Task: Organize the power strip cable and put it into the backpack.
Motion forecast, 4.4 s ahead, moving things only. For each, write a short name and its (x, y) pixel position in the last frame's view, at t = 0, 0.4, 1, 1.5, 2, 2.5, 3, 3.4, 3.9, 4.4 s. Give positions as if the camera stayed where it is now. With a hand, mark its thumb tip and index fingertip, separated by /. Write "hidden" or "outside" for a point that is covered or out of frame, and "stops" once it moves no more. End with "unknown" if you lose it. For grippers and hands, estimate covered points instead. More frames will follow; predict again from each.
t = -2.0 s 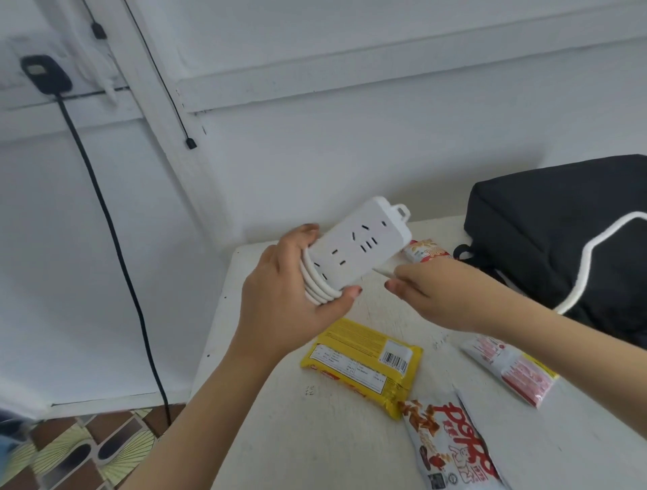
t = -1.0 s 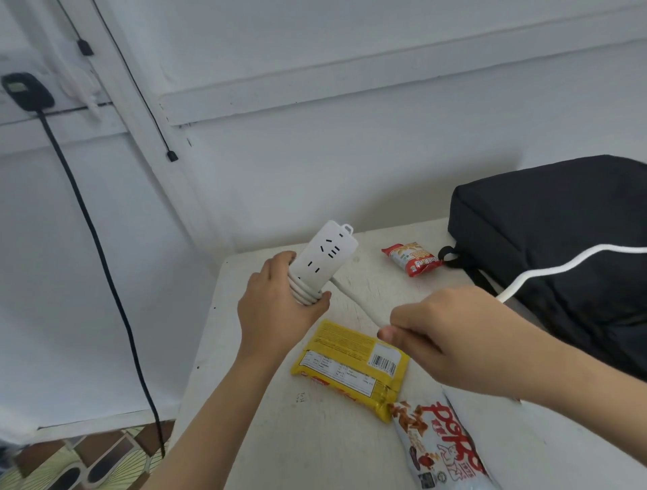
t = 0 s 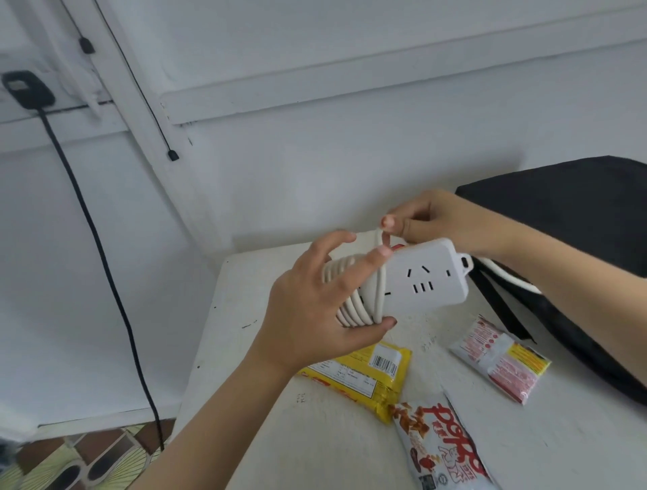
white power strip with cable: (387, 287) (357, 273) (314, 234) (341, 258) (372, 268) (488, 252) (560, 197) (527, 174) (579, 172) (598, 166)
left hand: (398, 313)/(384, 236) (383, 298)/(331, 246) (340, 256)/(296, 212) (352, 280)/(320, 238) (376, 292)/(349, 249) (514, 273)/(466, 188) (626, 221)/(543, 164) (571, 188)/(502, 163) (595, 192)/(543, 165) (615, 180)/(551, 150)
right hand: (378, 215)/(385, 248) (386, 279)/(396, 300) (448, 268)/(462, 277) (393, 321)/(430, 341) (386, 300)/(409, 312) (490, 162)/(517, 183) (570, 192)/(598, 222) (610, 229)/(627, 242) outside outside

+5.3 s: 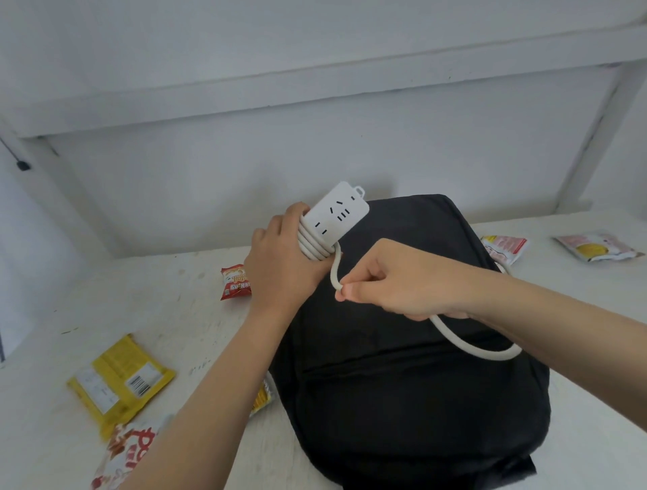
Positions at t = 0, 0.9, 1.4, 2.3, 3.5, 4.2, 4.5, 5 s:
white power strip with cable: (321, 232) (364, 258) (360, 253) (269, 221) (255, 219) (318, 245) (319, 235) (329, 250)
left hand: (341, 246)/(305, 211) (392, 285)/(346, 209) (384, 276)/(344, 212) (279, 212)/(250, 195) (275, 217)/(241, 194) (341, 268)/(303, 227) (338, 252)/(304, 221) (355, 267)/(316, 230)
right hand: (343, 290)/(361, 297) (374, 204)/(384, 209) (365, 225)/(368, 225) (432, 210)/(428, 215) (396, 239)/(383, 260) (395, 212)/(388, 237) (351, 275)/(354, 300) (372, 228)/(368, 259)

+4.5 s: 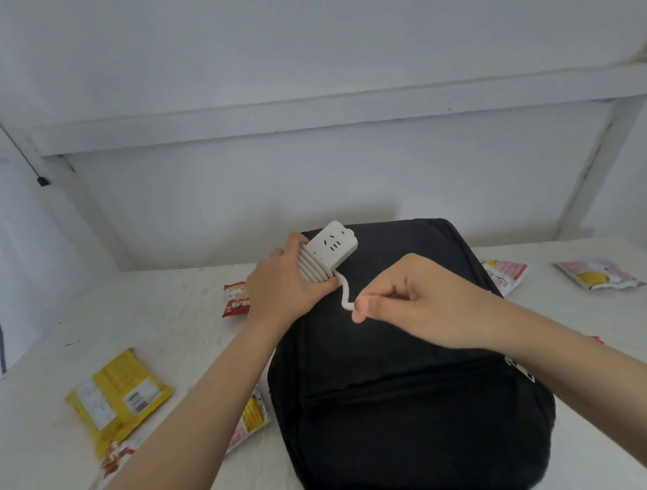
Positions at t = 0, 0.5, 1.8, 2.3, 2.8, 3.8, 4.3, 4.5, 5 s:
white power strip with cable: (320, 258) (330, 272) (381, 265) (331, 233) (323, 241) (315, 262) (322, 264) (325, 262) (342, 262)
left hand: (339, 274)/(306, 243) (355, 289)/(318, 251) (407, 294)/(380, 213) (360, 250)/(315, 207) (348, 254)/(321, 212) (340, 272)/(311, 241) (350, 288)/(319, 240) (351, 281)/(320, 238) (362, 282)/(339, 241)
right hand: (350, 299)/(352, 324) (370, 255)/(366, 284) (364, 201)/(399, 229) (387, 248)/(399, 257) (422, 272)/(396, 274) (392, 256)/(390, 263) (413, 237)/(409, 243) (394, 257)/(398, 274) (365, 308)/(390, 316)

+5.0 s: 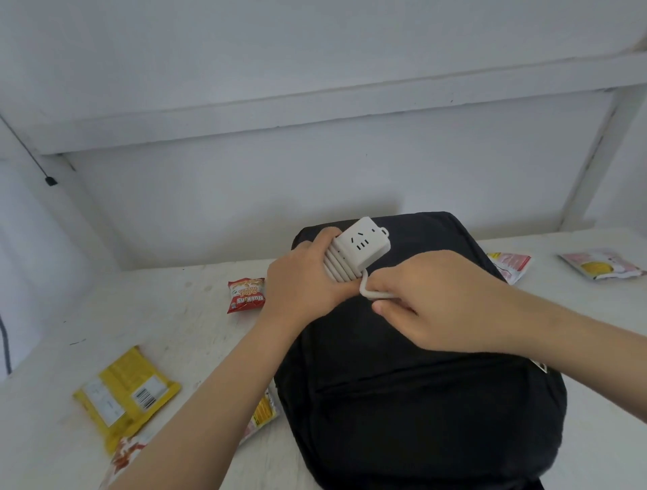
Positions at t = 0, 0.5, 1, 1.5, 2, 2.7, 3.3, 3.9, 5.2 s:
white power strip with cable: (348, 255) (385, 284) (397, 274) (401, 280) (371, 245) (378, 242) (392, 265) (416, 303) outside
left hand: (368, 275)/(344, 235) (415, 306)/(393, 249) (422, 300)/(401, 229) (419, 313)/(404, 249) (398, 256)/(367, 213) (395, 233)/(371, 205) (359, 235)/(386, 224) (387, 323)/(408, 259) (356, 452)/(392, 415)
right hand: (373, 300)/(398, 307) (401, 228)/(388, 244) (416, 228)/(425, 232) (422, 234)/(413, 241) (422, 242)/(414, 202) (418, 233)/(437, 197) (369, 299)/(440, 200) (409, 319)/(482, 238) outside

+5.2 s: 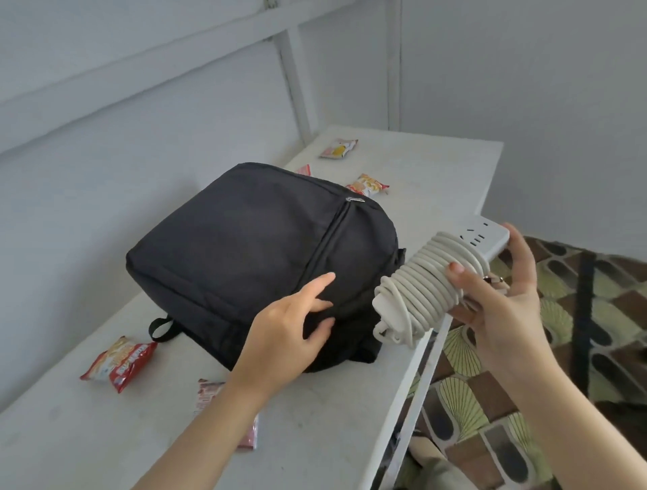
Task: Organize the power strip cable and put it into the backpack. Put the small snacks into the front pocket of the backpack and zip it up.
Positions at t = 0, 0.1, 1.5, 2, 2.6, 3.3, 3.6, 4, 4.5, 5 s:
white power strip with cable: (437, 279) (437, 287) (370, 294) (317, 279) (288, 285) (320, 298) stops
black backpack: (271, 258) (271, 258) (258, 260) (264, 260) (261, 256) (258, 262) (270, 264) stops
left hand: (330, 321)/(330, 273) (310, 294)/(315, 262) (268, 279)/(277, 265) (236, 259)/(265, 216) (246, 262)/(267, 216) (226, 221)/(232, 216) (315, 307)/(326, 276) (317, 324)/(330, 291) (308, 169)/(317, 164) (386, 188)/(361, 162)
right hand: (452, 273)/(491, 220) (453, 285)/(494, 229) (369, 283)/(424, 232) (312, 269)/(373, 239) (298, 278)/(342, 261) (380, 255)/(364, 263) (395, 243)/(405, 205) (351, 297)/(358, 256) (384, 175)/(378, 182) (369, 139)/(366, 143)

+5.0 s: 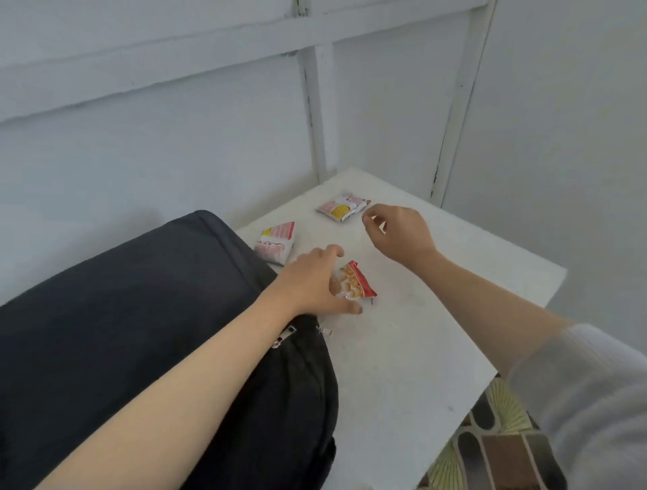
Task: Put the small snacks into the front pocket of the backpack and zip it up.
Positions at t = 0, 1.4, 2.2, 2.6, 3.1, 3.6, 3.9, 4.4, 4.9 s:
black backpack: (152, 349) (152, 349) (165, 423) (158, 434) (152, 450) (142, 466) (146, 462) stops
pink, white and yellow snack packet: (343, 207) (303, 269) outside (143, 409) (136, 373) (149, 328) (115, 370) hidden hidden
red and orange snack packet: (352, 283) (94, 332) (68, 354) hidden hidden hidden hidden (63, 336) (109, 308)
left hand: (363, 306)/(347, 250) (165, 431)/(171, 390) (70, 353)/(80, 354) (52, 355)/(65, 352) (4, 331)/(21, 338) outside/(9, 327) (43, 355)/(57, 353) (93, 474)/(94, 443) (114, 458)/(112, 421)
right hand: (370, 218)/(367, 221) (292, 277)/(304, 258) outside/(139, 478) (74, 467)/(124, 425) (96, 462)/(141, 383) (117, 375)/(147, 321) (91, 478)/(117, 399) (77, 356)/(78, 331) (99, 324)/(91, 294)

